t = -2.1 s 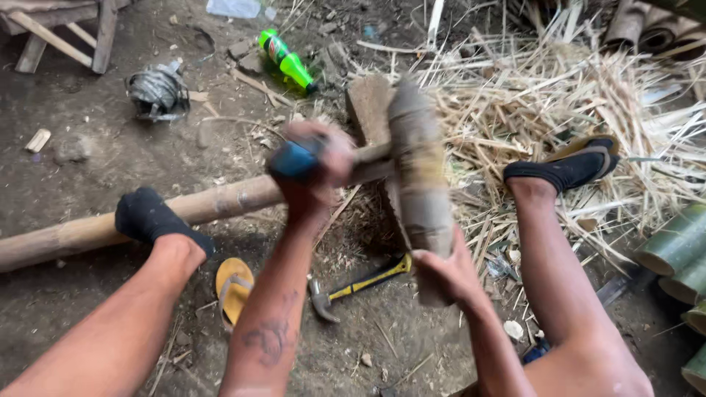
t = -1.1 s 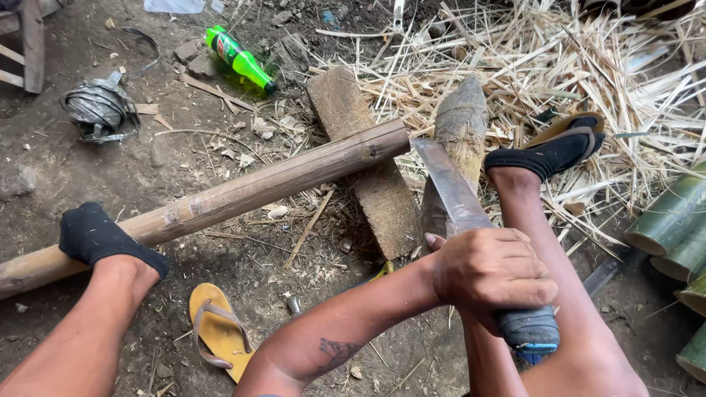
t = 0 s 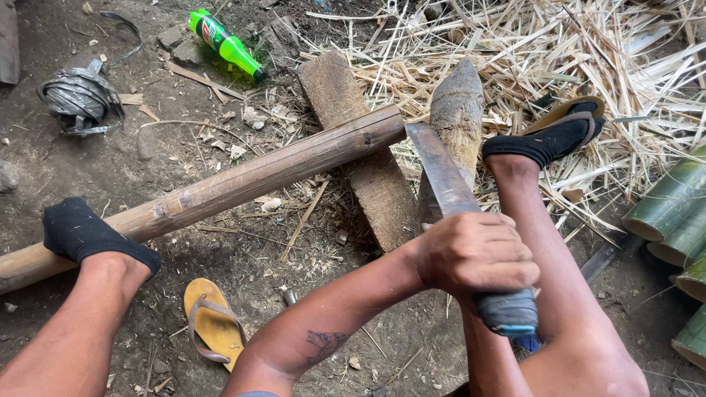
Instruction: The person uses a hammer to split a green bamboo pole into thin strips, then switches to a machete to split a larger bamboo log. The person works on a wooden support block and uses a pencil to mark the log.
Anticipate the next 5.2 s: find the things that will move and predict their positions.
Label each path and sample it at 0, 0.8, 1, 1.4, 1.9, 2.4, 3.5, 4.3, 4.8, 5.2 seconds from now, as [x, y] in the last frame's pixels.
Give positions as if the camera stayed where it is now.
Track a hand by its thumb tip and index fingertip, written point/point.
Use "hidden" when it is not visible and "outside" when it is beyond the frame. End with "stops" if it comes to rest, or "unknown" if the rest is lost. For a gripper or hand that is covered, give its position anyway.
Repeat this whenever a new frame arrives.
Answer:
machete with black and teal wrapped handle: [463, 215] [312, 205] [395, 210] [312, 170] [279, 180] [310, 233] [458, 243] [386, 199] [261, 104] [402, 225]
pointed wooden club mallet: [455, 143] [602, 139] [392, 139] [445, 162] [405, 184] [443, 174] [444, 151] [431, 157] [409, 163] [426, 155]
left hand: [535, 285]/[531, 273] [350, 202]/[349, 183] [430, 222]/[420, 192] [344, 160]/[337, 145] [314, 177]/[313, 164] [281, 220]/[328, 203] [515, 342]/[522, 313] [420, 201]/[412, 174] [250, 51]/[249, 51] [479, 285]/[465, 265]
right hand: [475, 175]/[492, 157] [515, 219]/[545, 192] [401, 245]/[421, 200] [424, 235]/[452, 203] [387, 251]/[415, 215] [422, 243]/[444, 213] [463, 139]/[482, 128] [422, 235]/[433, 211] [394, 243]/[419, 210] [426, 210]/[453, 183]

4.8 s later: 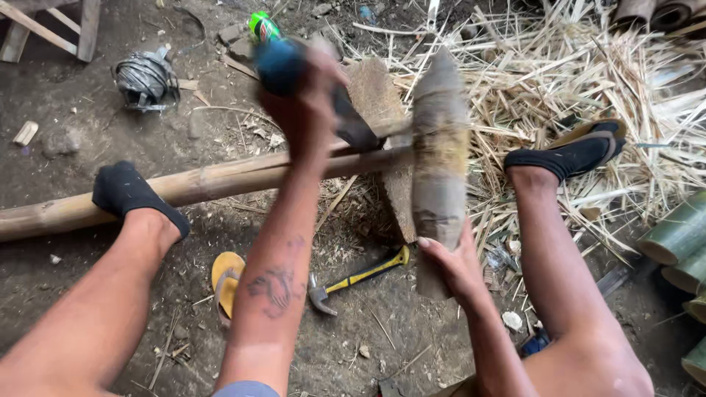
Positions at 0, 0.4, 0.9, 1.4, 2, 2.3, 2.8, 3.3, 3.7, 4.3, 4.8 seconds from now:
machete with black and teal wrapped handle: [325, 101] [442, 221] [476, 220] [477, 213] [476, 212] [461, 203] [384, 186] [343, 127] [308, 126] [217, 167] [247, 219]
pointed wooden club mallet: [440, 171] [456, 166] [458, 157] [456, 155] [456, 155] [486, 158] [506, 148] [488, 164] [442, 178] [478, 177] [496, 144]
left hand: [325, 54]/[321, 55] [513, 279]/[501, 260] [534, 294]/[540, 272] [531, 286]/[544, 263] [533, 283]/[541, 262] [520, 259]/[515, 244] [421, 189]/[419, 174] [365, 118]/[365, 109] [281, 99]/[280, 98] [207, 156]/[201, 145] [290, 194]/[261, 172]
right hand: [422, 244]/[444, 217] [453, 216]/[478, 194] [488, 146]/[517, 134] [489, 144]/[519, 132] [490, 142]/[520, 128] [497, 161]/[527, 141] [470, 226]/[500, 193] [449, 230]/[477, 204] [422, 250]/[451, 219] [443, 277]/[478, 232] [520, 219]/[559, 149]

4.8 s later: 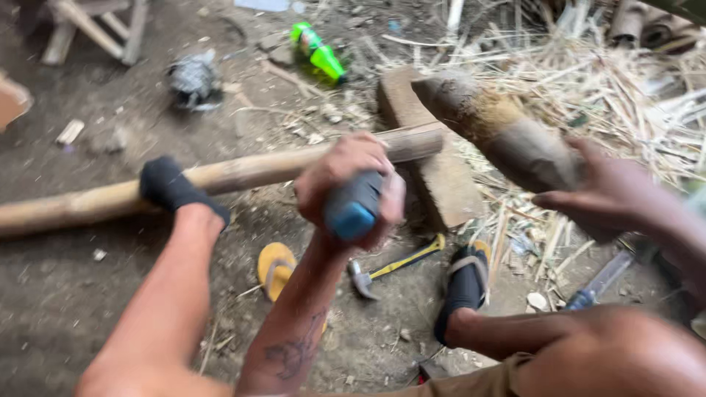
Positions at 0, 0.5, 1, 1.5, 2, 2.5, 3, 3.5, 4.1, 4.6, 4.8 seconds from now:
machete with black and teal wrapped handle: [355, 204] [566, 198] [576, 166] [534, 172] [497, 139] stops
pointed wooden club mallet: [513, 143] [509, 180] [498, 167] [516, 198] stops
long dry brown bamboo pole: [226, 176] [226, 176] [219, 178] [214, 200] [219, 213] [218, 236] [263, 237] [267, 233] stops
left hand: [414, 176]/[395, 160] [519, 237]/[547, 232] [386, 175]/[385, 132] [392, 178]/[391, 149] [384, 185]/[385, 171] [337, 211]/[338, 176] [394, 198]/[386, 160] [396, 197]/[390, 159] stops
right hand: [548, 203]/[576, 142] [516, 223]/[512, 219] [519, 212]/[541, 198] [483, 234]/[487, 222] [478, 228]/[485, 215] [420, 182]/[426, 166] [461, 155]/[463, 144] [451, 172]/[449, 169] [439, 174]/[444, 169] [437, 171]/[437, 162] [435, 184]/[437, 179]

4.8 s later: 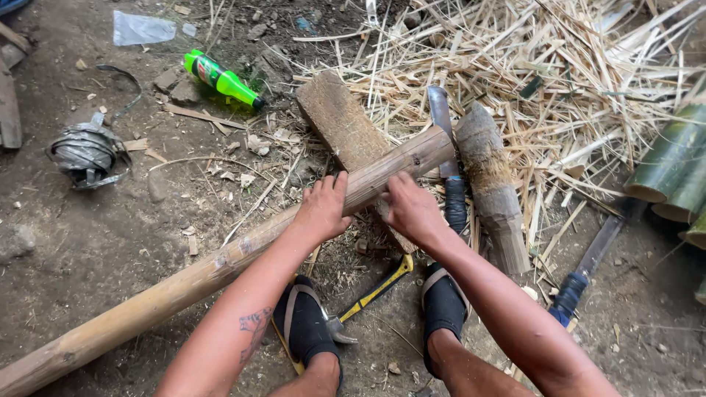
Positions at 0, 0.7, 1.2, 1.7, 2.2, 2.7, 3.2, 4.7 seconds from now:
long dry brown bamboo pole: [229, 261] [232, 253] [241, 249] [238, 249] [227, 243] [229, 242] [229, 239] [239, 240]
blue and black pen: hidden [442, 282] [444, 244] [446, 199] [424, 126] [408, 130] [408, 130] [419, 139]
left hand: [347, 225]/[339, 174] [347, 212]/[337, 170] [342, 218]/[329, 168] [341, 222]/[327, 170] [350, 186]/[357, 151] [358, 192]/[349, 147] [353, 185]/[350, 144] [362, 211]/[344, 155]
right hand: [391, 201]/[392, 196] [408, 231]/[405, 230] [435, 266]/[441, 256] [443, 184]/[423, 180] [405, 131]/[399, 136] [394, 136]/[399, 135] [397, 134]/[398, 139] [408, 144]/[413, 144]

